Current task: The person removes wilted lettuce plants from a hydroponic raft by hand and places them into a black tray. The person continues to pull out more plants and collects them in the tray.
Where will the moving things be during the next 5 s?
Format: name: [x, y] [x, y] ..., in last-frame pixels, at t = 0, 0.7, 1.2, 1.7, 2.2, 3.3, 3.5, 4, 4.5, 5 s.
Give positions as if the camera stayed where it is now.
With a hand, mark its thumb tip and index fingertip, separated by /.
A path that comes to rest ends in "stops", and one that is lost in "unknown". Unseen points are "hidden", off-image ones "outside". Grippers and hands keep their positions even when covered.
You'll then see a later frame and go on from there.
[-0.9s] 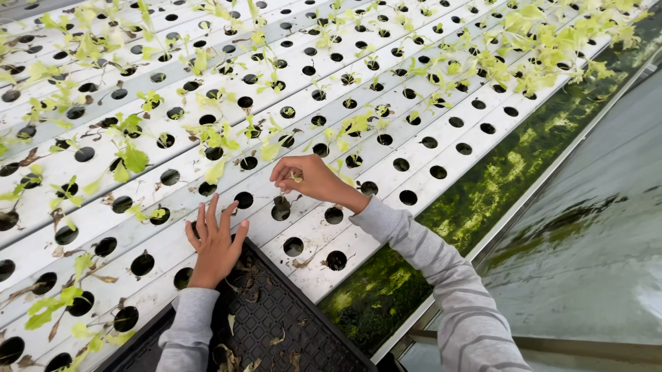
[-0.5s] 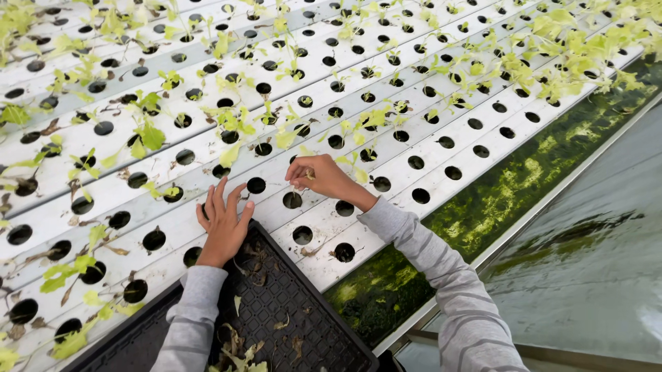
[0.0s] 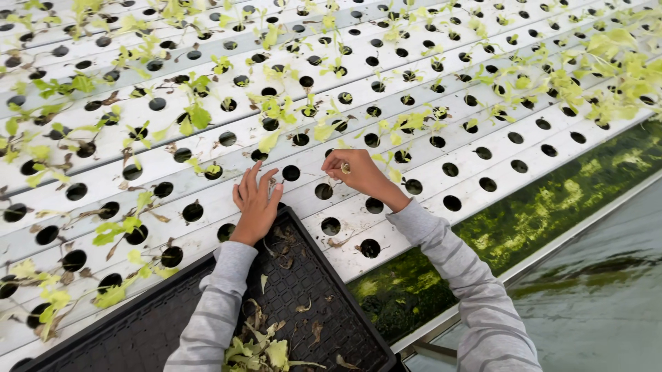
green lettuce seedling with dark root plug: [193, 116] [193, 116] [188, 112] [187, 115] [192, 109] [182, 104] [168, 104] [189, 149] [194, 151] [200, 152]
left hand: [280, 184]/[278, 171] [192, 185]/[186, 195] [186, 172]/[186, 170] [181, 173]/[183, 171] [179, 169]/[182, 166] [183, 170]/[185, 166] [166, 167]/[166, 156] [187, 164]/[198, 153] [198, 164]/[202, 160] [207, 166]/[212, 164]
right hand: [328, 172]/[324, 167] [213, 155]/[216, 146] [184, 112]/[187, 99] [177, 112]/[184, 115] [180, 102]/[186, 106] [169, 93]/[169, 91] [151, 97]/[151, 95] [184, 150]/[181, 147] [206, 163]/[204, 152] [211, 154]/[207, 154]

